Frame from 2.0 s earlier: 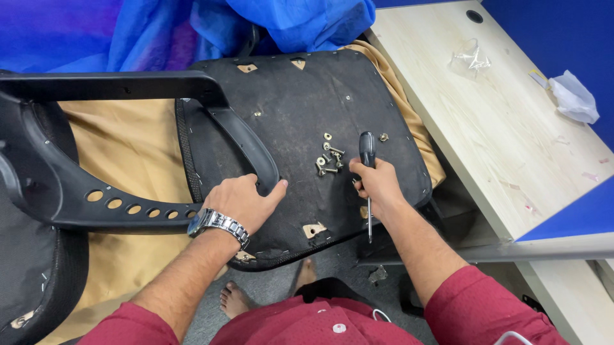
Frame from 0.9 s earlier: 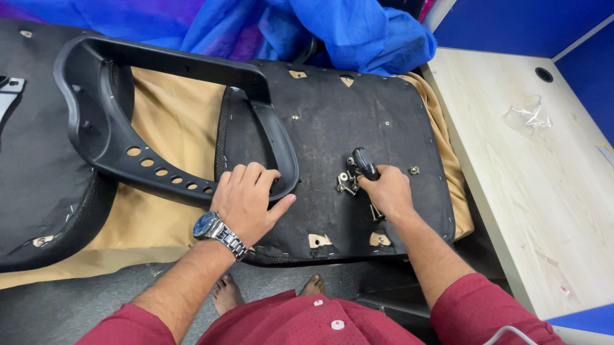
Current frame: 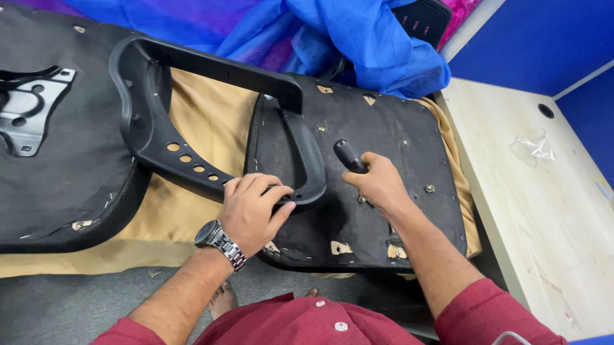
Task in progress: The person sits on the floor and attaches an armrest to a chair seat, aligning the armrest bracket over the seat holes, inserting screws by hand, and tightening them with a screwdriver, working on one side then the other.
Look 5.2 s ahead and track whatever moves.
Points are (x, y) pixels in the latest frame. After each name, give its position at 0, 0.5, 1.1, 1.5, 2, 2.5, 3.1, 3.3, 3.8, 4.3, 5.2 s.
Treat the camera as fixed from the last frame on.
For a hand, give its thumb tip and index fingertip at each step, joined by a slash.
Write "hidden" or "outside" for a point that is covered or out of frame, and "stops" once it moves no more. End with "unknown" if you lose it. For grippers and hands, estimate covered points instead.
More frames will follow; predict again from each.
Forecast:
black plastic armrest: (165, 139) (151, 142) (166, 142) stops
black-handled screwdriver: (359, 168) (278, 171) (277, 172) (267, 174) stops
left hand: (290, 207)/(289, 193) (220, 192)/(217, 183) (238, 186)/(238, 196) (245, 188)/(245, 189) (243, 186)/(246, 190) (242, 186)/(243, 192) (240, 187)/(241, 192) (241, 188)/(241, 193) (241, 189)/(242, 196) stops
right hand: (346, 177)/(355, 177) (258, 174)/(260, 179) (256, 183)/(258, 180) (247, 188)/(250, 185) (245, 188)/(249, 185) (243, 188)/(249, 187) (248, 186)/(250, 186) (243, 188)/(250, 189) (243, 191)/(252, 192) (248, 185)/(259, 189) (245, 193)/(253, 191)

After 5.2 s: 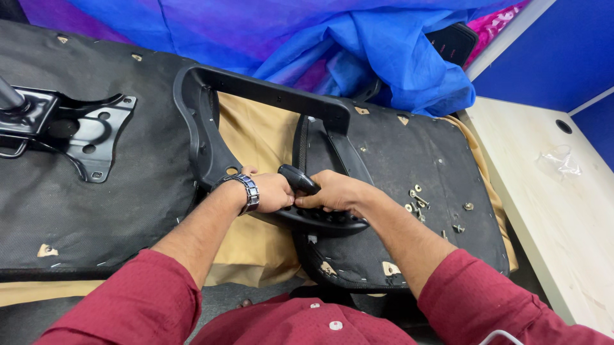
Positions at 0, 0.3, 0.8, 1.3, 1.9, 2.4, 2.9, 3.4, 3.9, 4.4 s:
black-handled screwdriver: (312, 187) (313, 185) (337, 138) (333, 142) (333, 142) (332, 144) (331, 145) (329, 144) (328, 144) (317, 146)
left hand: (289, 203)/(289, 208) (289, 204)/(284, 207) (289, 201)/(288, 203) (290, 199)/(289, 201) (291, 202)/(290, 203) (291, 201)/(288, 202) (290, 201)/(289, 202) (291, 201)/(287, 202) (291, 201)/(288, 203) (294, 191)/(297, 185)
right hand: (295, 206)/(300, 204) (297, 195)/(306, 204) (337, 119)/(329, 130) (328, 131)/(322, 137) (327, 130)/(321, 137) (326, 131)/(321, 138) (325, 134)/(320, 139) (324, 134)/(319, 140) (319, 136)/(316, 139) (303, 151)/(301, 136)

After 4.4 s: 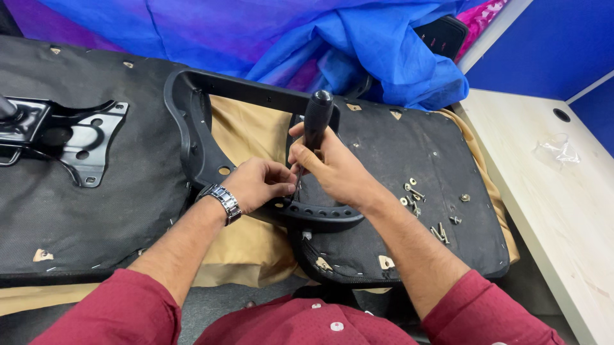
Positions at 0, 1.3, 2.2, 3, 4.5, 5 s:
black-handled screwdriver: (311, 144) (299, 145) (301, 153) (306, 153) (311, 158) (300, 155)
left hand: (291, 190)/(294, 184) (295, 202)/(283, 201) (284, 196)/(273, 205) (285, 196)/(277, 202) stops
right hand: (296, 150)/(294, 135) (290, 167)/(289, 147) (284, 172)/(285, 151) (291, 170)/(293, 148) (286, 170)/(290, 167) (286, 168)/(285, 153)

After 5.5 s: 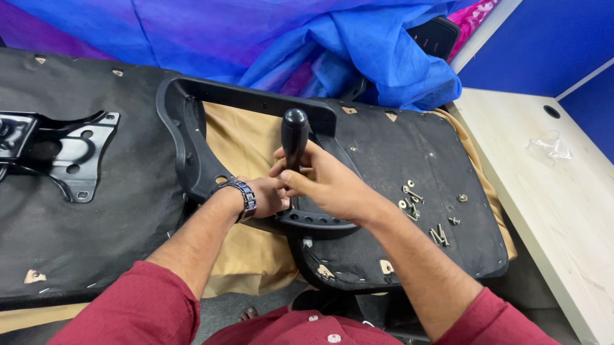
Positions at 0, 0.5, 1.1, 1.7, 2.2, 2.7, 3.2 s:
black-handled screwdriver: (293, 158) (292, 157) (287, 165) (304, 154) (304, 156) (301, 160) (319, 159)
left hand: (288, 204)/(286, 202) (290, 204)/(287, 205) (292, 205)/(294, 197) (288, 206)/(280, 215) (286, 205)/(278, 212) (287, 205)/(283, 211) (291, 206)/(284, 210)
right hand: (283, 175)/(278, 157) (279, 176)/(279, 164) (280, 184)/(271, 170) (292, 171)/(288, 162) (290, 174)/(283, 167) (285, 179)/(290, 163) (292, 173)/(298, 170)

